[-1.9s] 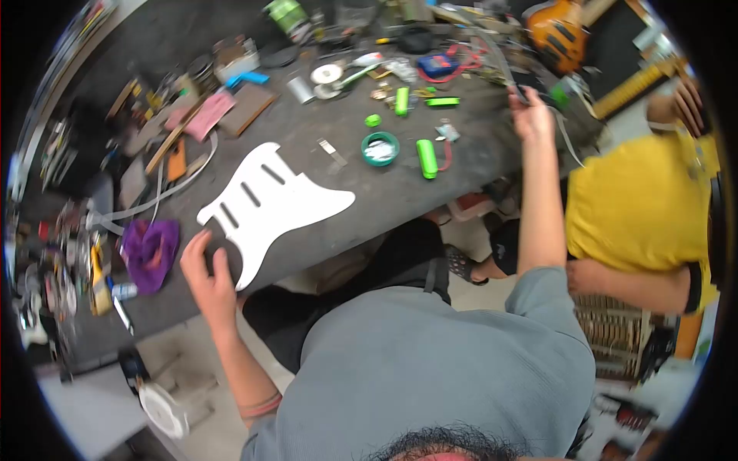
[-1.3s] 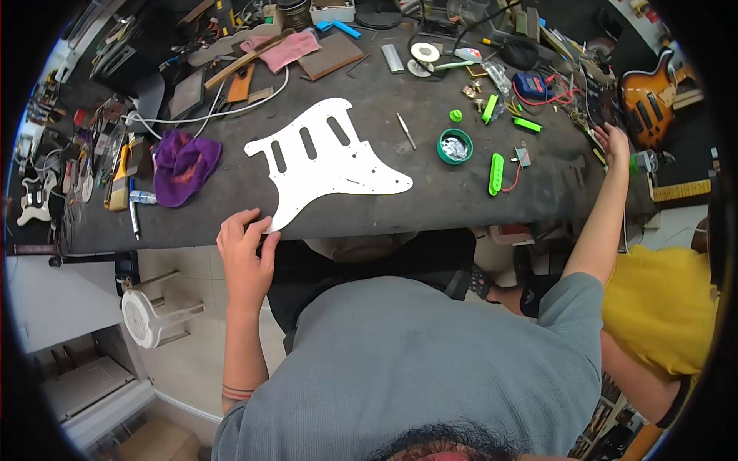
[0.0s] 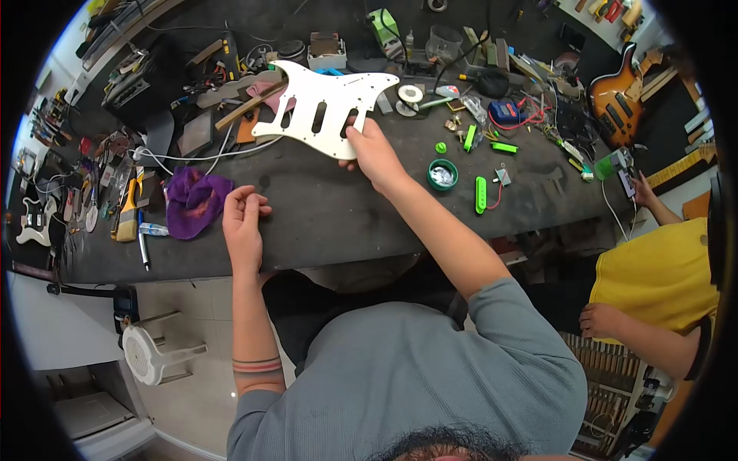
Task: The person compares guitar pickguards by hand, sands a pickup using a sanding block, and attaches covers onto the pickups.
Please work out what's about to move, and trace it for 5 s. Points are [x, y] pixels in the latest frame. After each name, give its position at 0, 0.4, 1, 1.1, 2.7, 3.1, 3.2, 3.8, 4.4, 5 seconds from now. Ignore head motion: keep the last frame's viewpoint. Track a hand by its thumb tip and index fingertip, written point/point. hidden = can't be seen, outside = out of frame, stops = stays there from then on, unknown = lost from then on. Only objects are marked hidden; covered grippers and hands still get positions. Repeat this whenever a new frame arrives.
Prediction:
white guitar pickguard: [325, 101] [326, 56] [341, 38] stops
small metal selector switch: [503, 176] [503, 176] [503, 176] [503, 176] [503, 176] [503, 176] [503, 176] [502, 176] [530, 165] [354, 198]
right hand: [350, 128]/[345, 126] [354, 74]/[349, 70] [364, 59]/[368, 55] [367, 60]/[377, 53] unknown

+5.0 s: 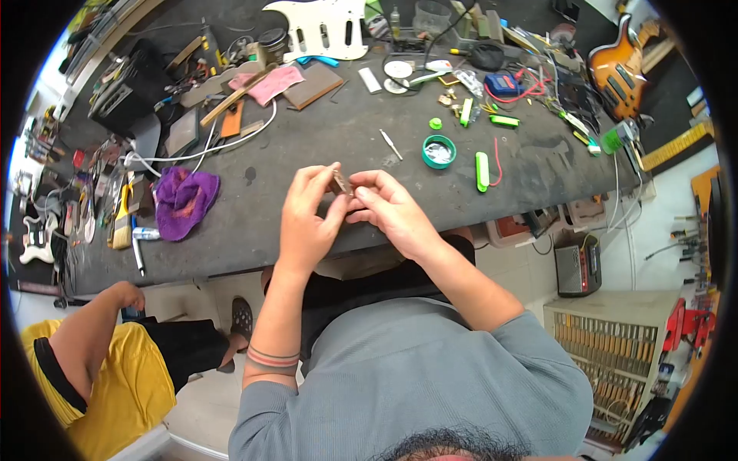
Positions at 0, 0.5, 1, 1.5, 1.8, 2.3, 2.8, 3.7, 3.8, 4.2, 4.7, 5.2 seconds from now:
white guitar pickguard: [322, 23] [322, 23] [322, 23] [322, 23] [322, 23] [322, 23] [323, 21] [313, 194] [302, 201] [277, 152] [281, 104] [283, 107]
small metal selector switch: [341, 182] [348, 174] [407, 135] stops
left hand: [344, 197]/[338, 166] [352, 191]/[350, 160] [409, 147]/[406, 128] [410, 139]/[406, 126] [410, 141]/[408, 125] [315, 166]/[311, 161] [275, 176]/[277, 179] [266, 224]/[254, 194] [258, 227]/[249, 200] [235, 183]/[232, 170] [248, 125]/[239, 119] [476, 190]/[477, 184]
right hand: [361, 187]/[350, 180] [541, 146]/[537, 135] [526, 153]/[522, 149] [527, 152]/[523, 148] [527, 150]/[522, 147] [470, 87]/[465, 82] [348, 22]/[355, 22] [355, 183]/[349, 193] [343, 193]/[336, 198] [487, 340]/[491, 351] [602, 438]/[621, 437] [506, 198]/[513, 165]

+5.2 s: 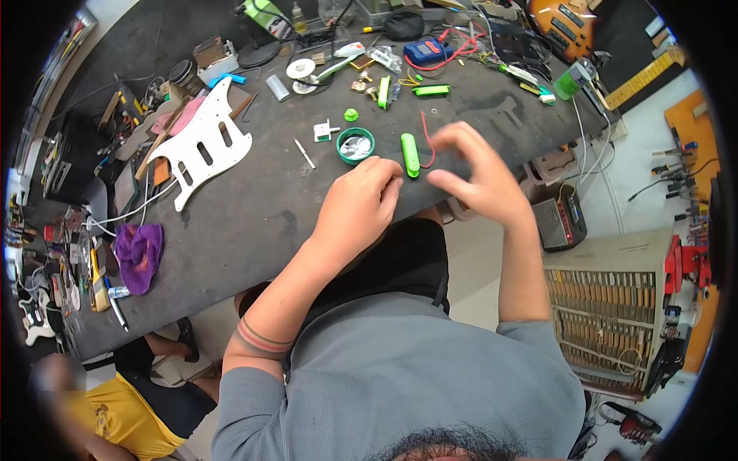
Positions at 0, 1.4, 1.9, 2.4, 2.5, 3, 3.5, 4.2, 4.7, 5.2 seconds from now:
green pickup cover: [411, 154] [414, 160] [429, 173] [353, 220] [336, 231] [299, 244] [415, 135] stops
black pickup with red wire: [413, 157] [416, 163] [431, 177] [355, 226] [338, 236] [301, 257] [278, 240] [295, 236] [298, 217] [262, 216]
left hand: [397, 182]/[397, 175] [412, 166]/[408, 155] [426, 184]/[427, 164] [327, 235]/[342, 214] [304, 243]/[321, 224] [270, 264]/[286, 247] [256, 262]/[261, 240] [284, 268]/[268, 221] [298, 242]/[290, 210] [261, 228]/[254, 216]
right hand: [431, 185]/[436, 143] [416, 188]/[416, 139] [433, 168]/[423, 157] [363, 207]/[355, 194] [340, 232]/[331, 214] [302, 252]/[292, 239] [418, 142]/[423, 130] [329, 236]/[297, 216] [318, 229]/[318, 215] outside

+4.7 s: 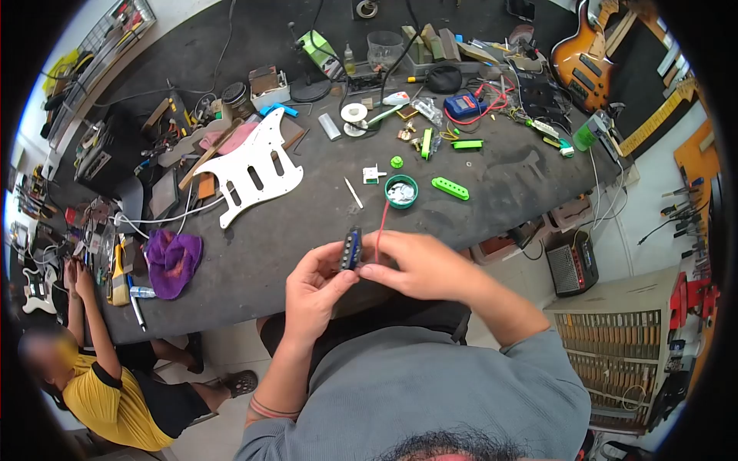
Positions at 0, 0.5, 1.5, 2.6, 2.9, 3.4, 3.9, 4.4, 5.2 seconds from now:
black pickup with red wire: [352, 250] [313, 244] [318, 244] [315, 248] [318, 260] [317, 256] [316, 251] hidden hidden
gray-green sanding block: hidden [428, 35] [421, 32] [258, 288] [299, 278] [314, 268] [320, 275] [314, 267] [311, 260]
left hand: [352, 272]/[346, 243] [311, 256]/[307, 244] [321, 258]/[311, 241] [274, 307]/[258, 269] [294, 306]/[308, 268] [306, 297]/[325, 267] [309, 300]/[325, 275] [299, 285]/[318, 262] [293, 281]/[313, 258]
right hand: [372, 262]/[371, 250] [428, 52]/[430, 43] [438, 19]/[442, 19] [320, 270]/[313, 227] [334, 280]/[312, 242] stops

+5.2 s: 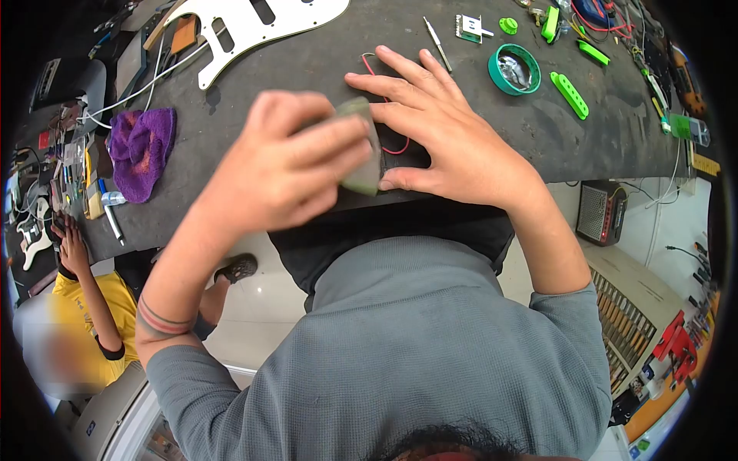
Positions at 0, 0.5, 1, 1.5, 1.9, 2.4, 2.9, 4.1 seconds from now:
black pickup with red wire: hidden [364, 132] [374, 153] [369, 145] [365, 139] [362, 134] [363, 144] [376, 155]
gray-green sanding block: [353, 146] [364, 168] [339, 129] [366, 180] [364, 190] [362, 177] [274, 106] hidden
left hand: [316, 179]/[359, 144] [330, 205]/[377, 172] [314, 179]/[359, 137] [333, 217]/[382, 182] [325, 209]/[374, 172] [323, 202]/[372, 168] [271, 144]/[283, 93] [317, 182]/[245, 128]

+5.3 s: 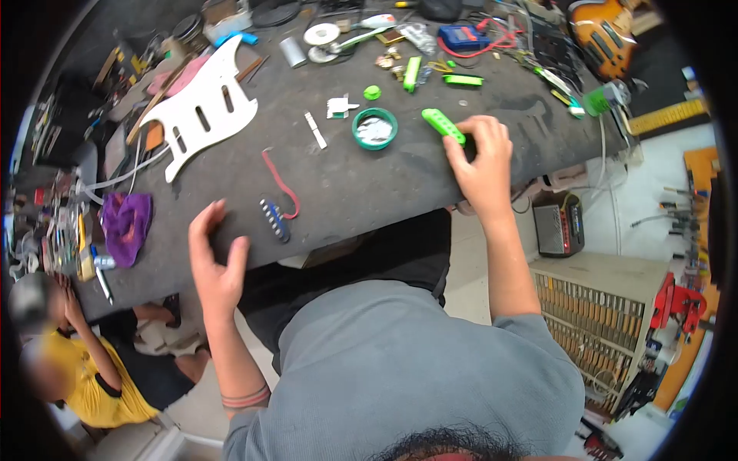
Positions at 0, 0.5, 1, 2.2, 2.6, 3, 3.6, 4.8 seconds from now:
green pickup cover: [444, 127] [276, 215] [272, 214] [273, 216] [273, 216] [273, 217] [280, 229] [280, 229]
green pickup with yellow wire: [464, 80] [464, 80] [464, 80] [464, 80] [464, 80] [463, 79] [274, 152] [226, 235]
left hand: [239, 241]/[215, 204] [269, 251]/[230, 185] [258, 243]/[252, 203] [273, 248]/[262, 221] [285, 241]/[264, 217] [287, 244]/[257, 211] [264, 183]/[246, 138] [234, 260]/[222, 249]
right hand: [449, 141]/[461, 132] [277, 236]/[296, 225] [269, 236]/[290, 228] [288, 239]/[292, 233] [342, 207]/[343, 203] [470, 87]/[469, 72] [287, 185]/[293, 152] [213, 214]/[220, 211]

